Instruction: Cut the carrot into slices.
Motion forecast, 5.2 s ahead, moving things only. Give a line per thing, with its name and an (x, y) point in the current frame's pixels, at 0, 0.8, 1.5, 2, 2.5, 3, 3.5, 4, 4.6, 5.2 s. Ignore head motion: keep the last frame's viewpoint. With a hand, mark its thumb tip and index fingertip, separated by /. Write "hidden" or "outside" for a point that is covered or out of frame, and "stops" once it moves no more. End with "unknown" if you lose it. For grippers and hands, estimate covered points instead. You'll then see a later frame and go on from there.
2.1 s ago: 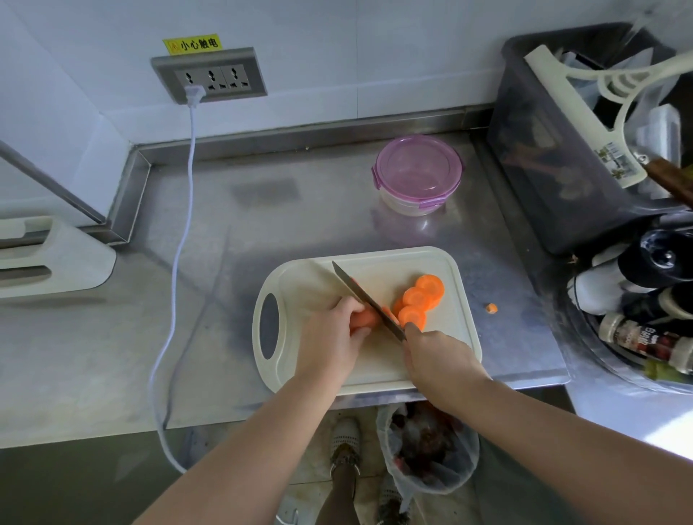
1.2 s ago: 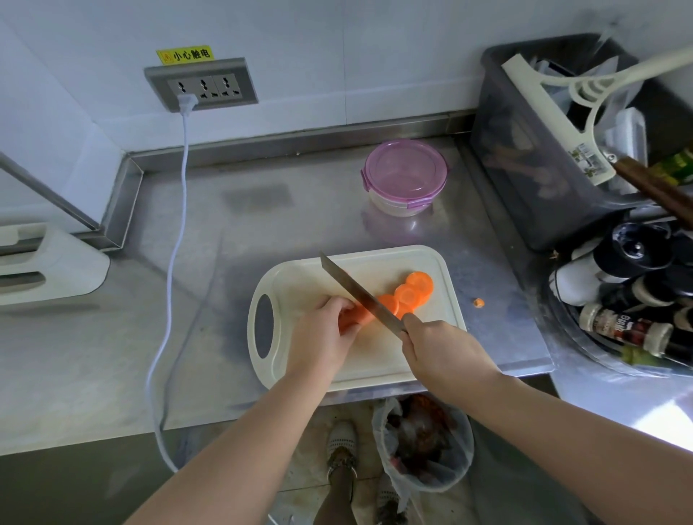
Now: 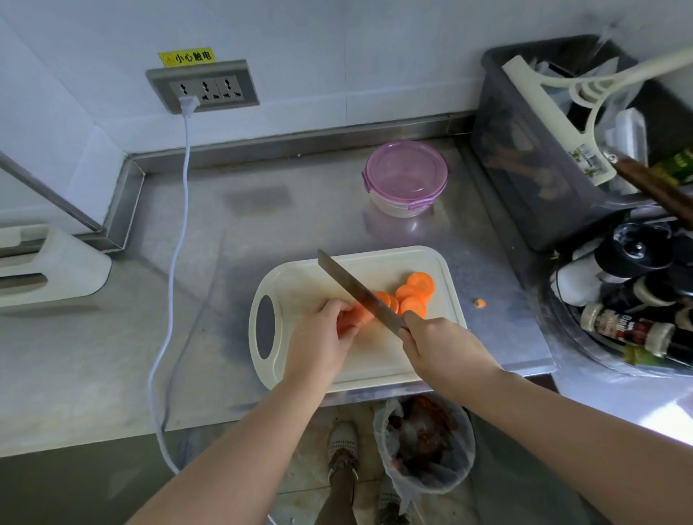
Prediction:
kitchen knife with black handle: (384, 314) (381, 318) (386, 323) (403, 302) (424, 288) (452, 257) (459, 267) (458, 269) (444, 267) (424, 267)
carrot: (353, 317) (352, 318) (325, 328) stops
round carrot slice: hidden hidden (335, 287) (331, 286) (327, 286) (309, 314) stops
handful of carrot slices: hidden (383, 304) (383, 304) (383, 304) (383, 304) (390, 301) (390, 305) (392, 311) (390, 309) (331, 287)
left hand: (358, 320)/(352, 305) (355, 323)/(354, 311) (322, 327)/(321, 309) (361, 286)/(377, 274) (327, 292)/(340, 280) (405, 307)/(388, 268) (397, 316)/(392, 290) (398, 320)/(378, 300) (391, 308)/(388, 300) (314, 292)/(333, 284)
right hand: (402, 326)/(410, 333) (401, 339)/(398, 341) (391, 331)/(398, 310) (424, 338)/(417, 312) (444, 303)/(446, 291) (457, 270)/(464, 246) (465, 277)/(472, 254) (464, 279)/(469, 256) (449, 280)/(456, 258) (429, 280)/(434, 261)

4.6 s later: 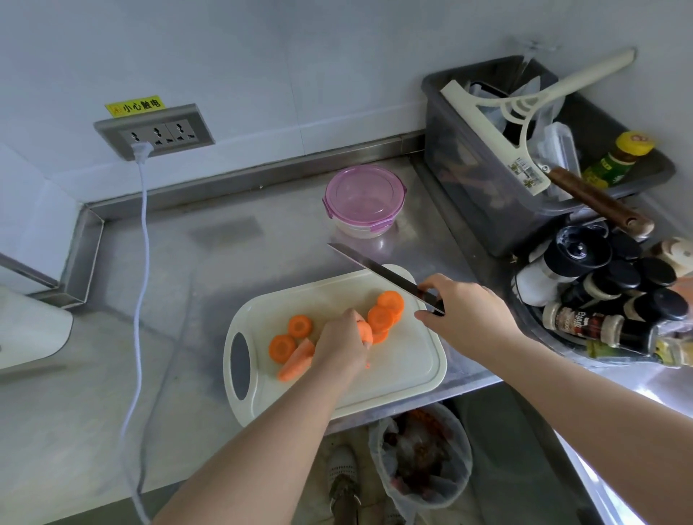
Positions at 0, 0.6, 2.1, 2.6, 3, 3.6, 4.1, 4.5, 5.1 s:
kitchen knife with black handle: (408, 286) (389, 287) (313, 351) (377, 329) (374, 335) (370, 341) (367, 339) (360, 337) (360, 335)
carrot: (297, 360) (297, 360) (290, 376) (340, 348) (342, 345) (343, 342) (342, 342) (340, 340) (333, 345)
handful of carrot slices: (363, 332) (303, 317) (276, 347) stops
left hand: (363, 331)/(360, 322) (286, 324)/(304, 313) (294, 380)/(292, 355) (343, 350)/(340, 327) (348, 341)/(339, 326) (346, 343)/(339, 330) (345, 343)/(339, 329) (346, 345)/(339, 331) (336, 346)/(330, 330)
right hand: (414, 298)/(418, 276) (395, 300)/(398, 280) (314, 363)/(317, 353) (383, 338)/(381, 335) (386, 343)/(391, 353) (386, 350)/(392, 357) (394, 358)/(386, 350) (387, 359)/(379, 347) (385, 344)/(385, 344)

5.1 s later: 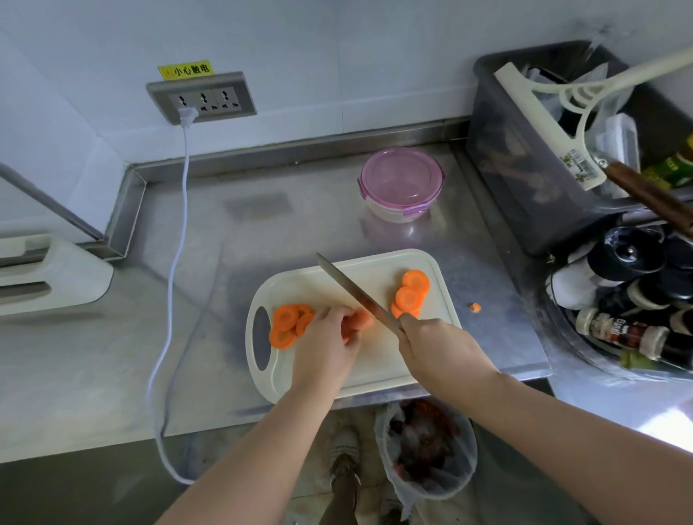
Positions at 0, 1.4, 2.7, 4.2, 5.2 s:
left hand: (358, 325)/(353, 309) (357, 330)/(354, 313) (352, 328)/(352, 315) (357, 333)/(352, 327) (353, 328)/(351, 316)
right hand: (408, 328)/(407, 328) (398, 331)/(393, 325) (397, 334)/(394, 337) (404, 335)/(401, 333) (392, 319)/(396, 324)

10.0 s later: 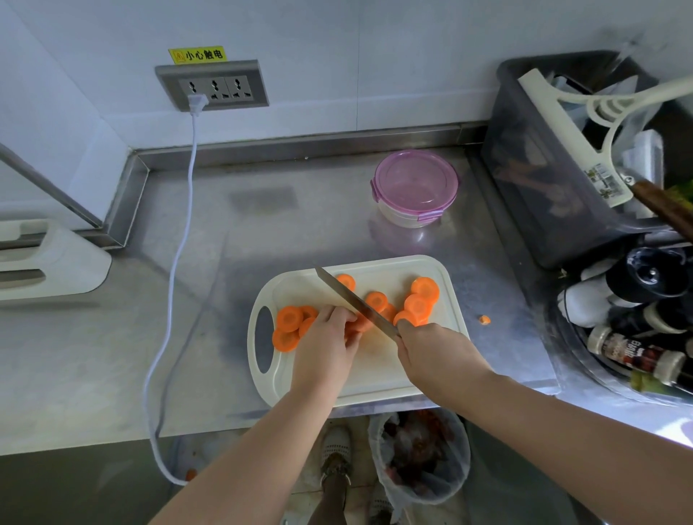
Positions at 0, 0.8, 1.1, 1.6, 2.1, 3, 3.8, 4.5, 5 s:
left hand: (359, 325)/(353, 318) (354, 330)/(352, 318) (356, 328)/(353, 318) (357, 333)/(353, 329) (356, 331)/(356, 321) (357, 331)/(353, 325) (357, 328)/(352, 322) (358, 337)/(353, 335) (359, 329)/(354, 324)
right hand: (409, 339)/(404, 335) (401, 320)/(407, 325) (401, 330)/(406, 335) (410, 339)/(400, 330) (392, 326)/(393, 322) (407, 341)/(403, 333) (393, 327)/(399, 334) (402, 340)/(402, 337) (391, 342)/(389, 337)

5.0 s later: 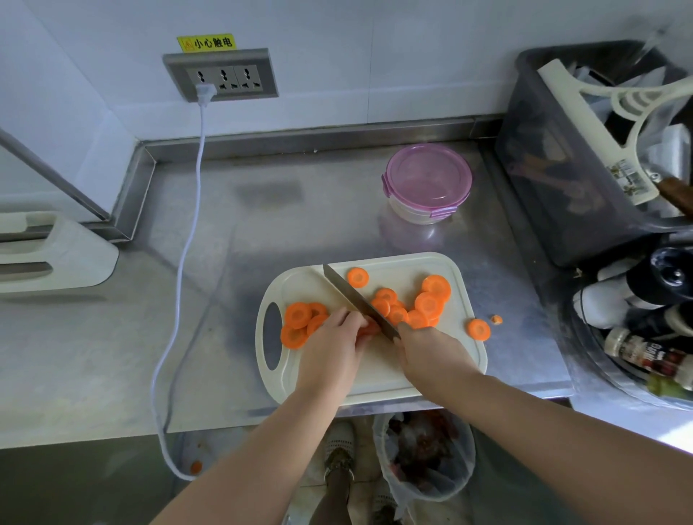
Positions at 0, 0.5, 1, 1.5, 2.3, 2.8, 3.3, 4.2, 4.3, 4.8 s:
right hand: (402, 340)/(400, 335) (406, 331)/(413, 335) (414, 343)/(408, 332) (398, 325)/(404, 331) (412, 340)/(408, 333) (399, 336)/(399, 329) (401, 332)/(407, 338) (410, 344)/(406, 337) (409, 345)/(403, 335) (397, 325)/(406, 335)

